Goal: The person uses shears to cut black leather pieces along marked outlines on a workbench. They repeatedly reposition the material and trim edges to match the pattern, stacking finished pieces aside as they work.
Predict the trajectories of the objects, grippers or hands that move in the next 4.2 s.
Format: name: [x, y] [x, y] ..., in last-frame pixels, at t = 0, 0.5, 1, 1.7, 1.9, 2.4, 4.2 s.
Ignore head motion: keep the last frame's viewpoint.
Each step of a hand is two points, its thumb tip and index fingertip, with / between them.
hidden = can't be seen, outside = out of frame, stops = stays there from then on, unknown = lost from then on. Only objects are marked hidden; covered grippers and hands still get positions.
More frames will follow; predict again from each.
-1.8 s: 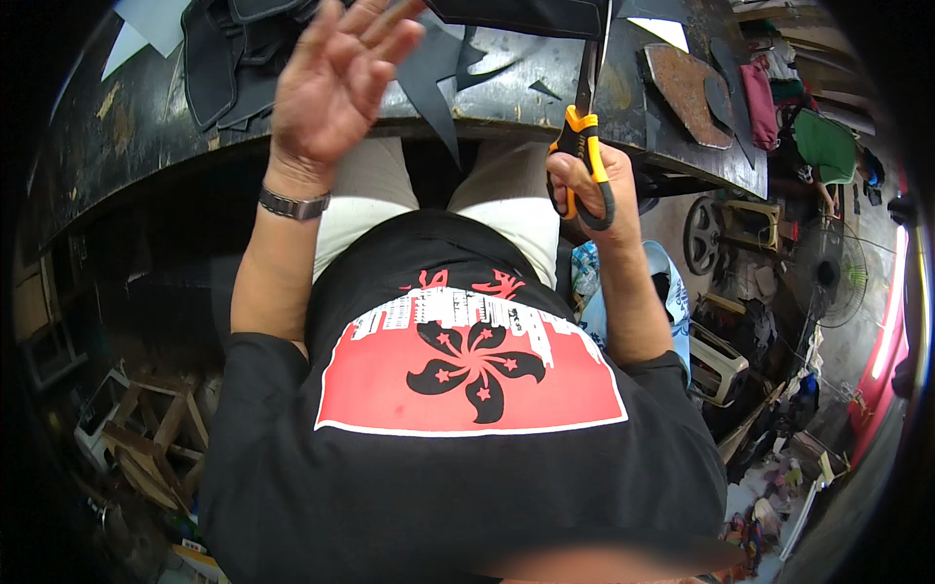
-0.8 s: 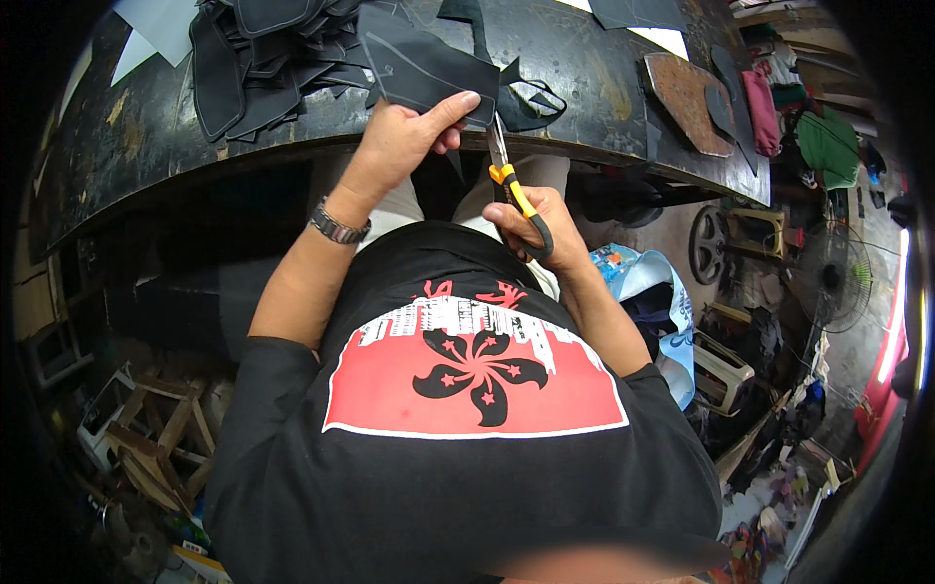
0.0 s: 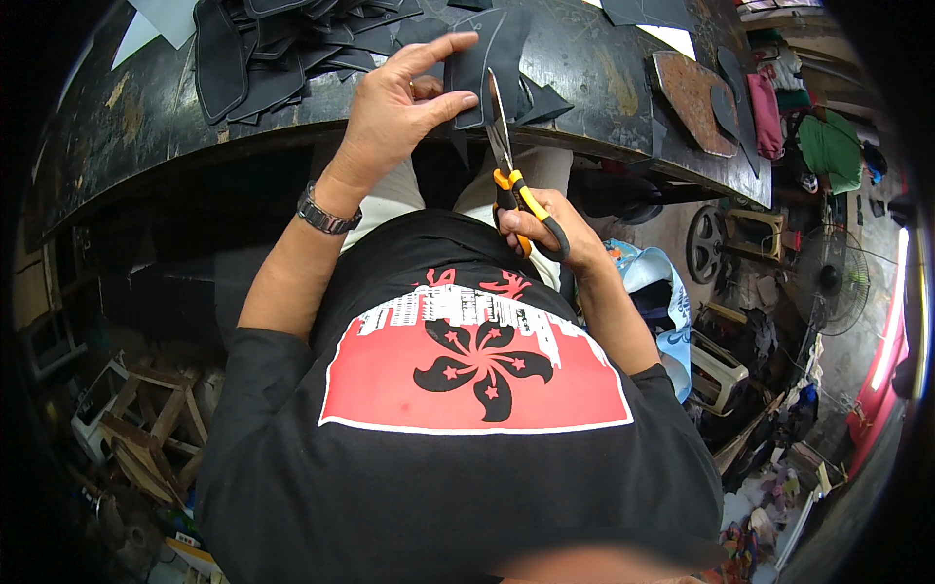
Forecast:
yellow and black shears: [508, 174] [501, 170] [498, 173] [506, 161] [502, 169] [510, 168] [519, 205]
small black leather pattern piece: [479, 66] [474, 66] [471, 58] [474, 74] [475, 76] [481, 96] [495, 145]
left hand: [469, 99]/[466, 36] [469, 104]/[470, 51] [468, 95]/[465, 41] [471, 107]/[473, 39] [473, 104]/[470, 41] [477, 110]/[479, 43] [486, 134]/[489, 83]
right hand: [497, 216]/[505, 227] [487, 209]/[486, 219] [475, 213]/[489, 229] [485, 197]/[493, 215] [478, 205]/[496, 225] [488, 193]/[493, 212] [476, 206]/[484, 220]

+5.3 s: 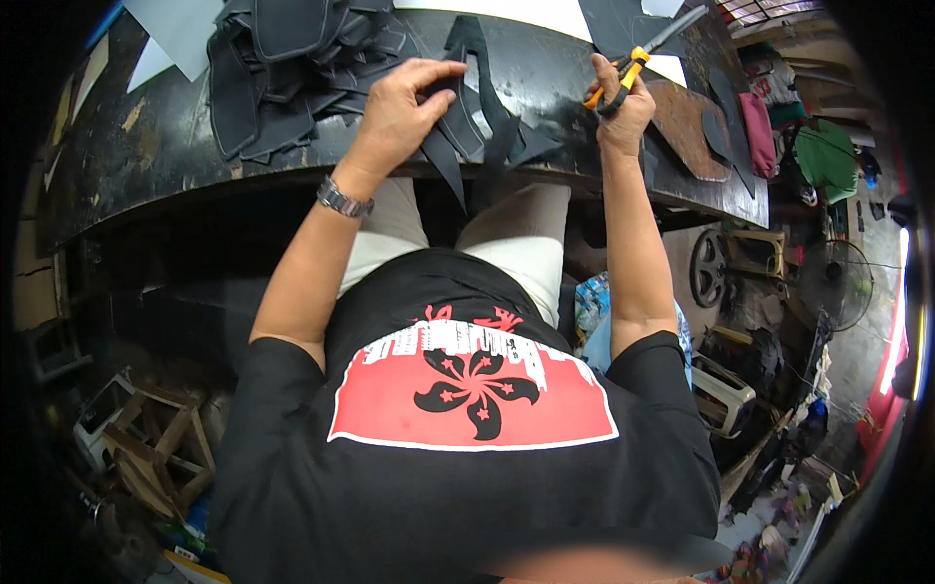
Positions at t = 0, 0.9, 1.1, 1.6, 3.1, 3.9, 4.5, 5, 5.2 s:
yellow and black shears: [634, 63] [630, 63] [627, 62] [638, 70] [655, 83] [543, 185] [545, 249] [545, 248] [548, 256]
small black leather pattern piece: [457, 120] outside stops
large marked black leather sheet: [625, 26] [625, 26] [625, 26] [625, 26] [621, 28] [506, 99] [506, 134] stops
long black leather scrap strip: [491, 99] [491, 99] [491, 99] [498, 130] hidden hidden hidden hidden hidden
pointed black leather scrap: [440, 149] [440, 149] [440, 149] [443, 129] hidden hidden hidden hidden hidden
left hand: [449, 93]/[462, 69] outside [474, 91]/[492, 52] [504, 170]/[523, 109] [598, 58]/[604, 47] [474, 157]/[482, 121] [478, 205]/[481, 148] stops
right hand: [599, 61]/[601, 69] [595, 64]/[596, 75] [592, 64]/[593, 75] [602, 63]/[600, 73] [625, 64]/[621, 75] [519, 224]/[538, 233] [542, 283]/[543, 293] [538, 278]/[543, 291] [536, 287]/[550, 300]

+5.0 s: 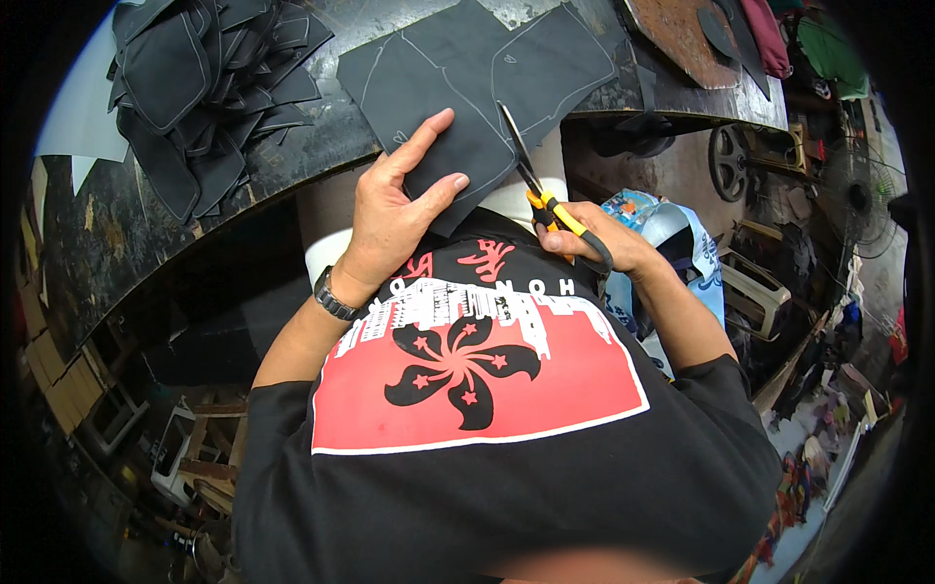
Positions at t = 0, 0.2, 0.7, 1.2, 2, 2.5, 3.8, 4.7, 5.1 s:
yellow and black shears: [541, 200] [547, 207] [553, 219] [539, 207] [532, 203] [516, 181] [507, 176] [511, 144] [482, 113]
large marked black leather sheet: [465, 96] [461, 96] [459, 98] [462, 112] [470, 128] [462, 110] [457, 111] [422, 117] [406, 114]
left hand: [461, 182]/[446, 116] [456, 182]/[441, 114] [458, 183]/[438, 110] [464, 198]/[443, 122] [466, 196]/[445, 119] [447, 153]/[432, 69] [454, 140]/[432, 76] [420, 144]/[396, 70] [415, 145]/[393, 69]
right hand: [537, 240]/[548, 244] [538, 247]/[557, 253] [538, 259]/[565, 270] [528, 244]/[553, 263] [518, 240]/[548, 263] [513, 210]/[528, 244] [489, 211]/[517, 243] [509, 176]/[551, 206] [480, 138]/[518, 169]

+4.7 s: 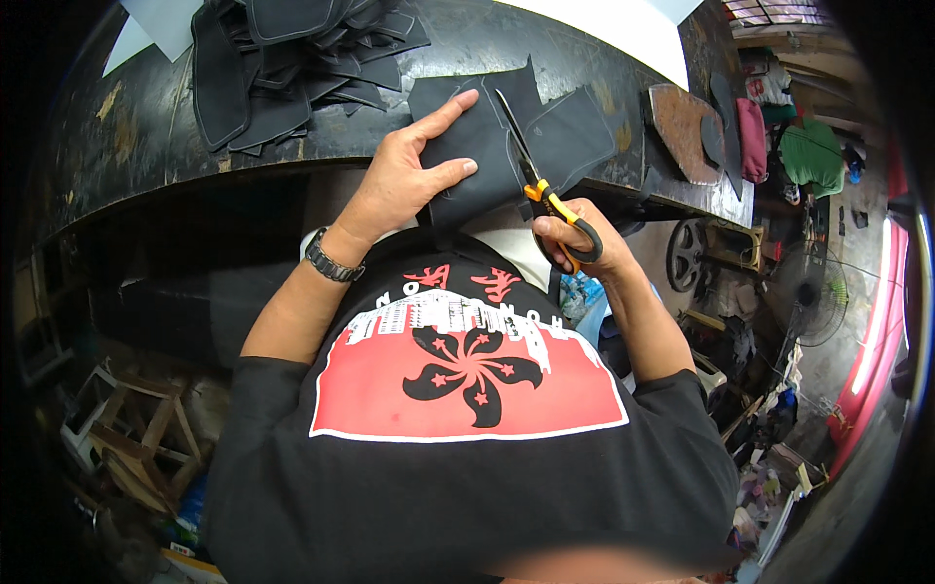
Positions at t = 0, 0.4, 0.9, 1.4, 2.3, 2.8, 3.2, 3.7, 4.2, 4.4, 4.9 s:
yellow and black shears: [538, 190] [528, 157] [558, 121] [622, 134] [517, 185] [513, 186] [511, 185] [513, 185] [511, 188] [519, 177] [515, 186]
large marked black leather sheet: [482, 143] [473, 135] [484, 154] [493, 117] [484, 73] [475, 65] [471, 64] [470, 74] [466, 79] [485, 96] [472, 88]
left hand: [471, 165]/[473, 97] [471, 163]/[473, 95] [467, 189]/[487, 169] [540, 239]/[554, 116] [506, 111]/[504, 66] [502, 109]/[488, 42] [492, 113]/[482, 37] [487, 117]/[478, 43] [485, 96]/[475, 35] [503, 124]/[493, 56] [490, 114]/[475, 44]
right hand: [530, 216]/[554, 250] [524, 176]/[540, 211] [536, 152]/[536, 173] [564, 134]/[564, 130] [500, 214]/[486, 223] [498, 217]/[500, 236] [497, 215]/[503, 236] [496, 212]/[506, 242] [490, 217]/[498, 237] [505, 208]/[501, 230] [489, 220]/[498, 235]

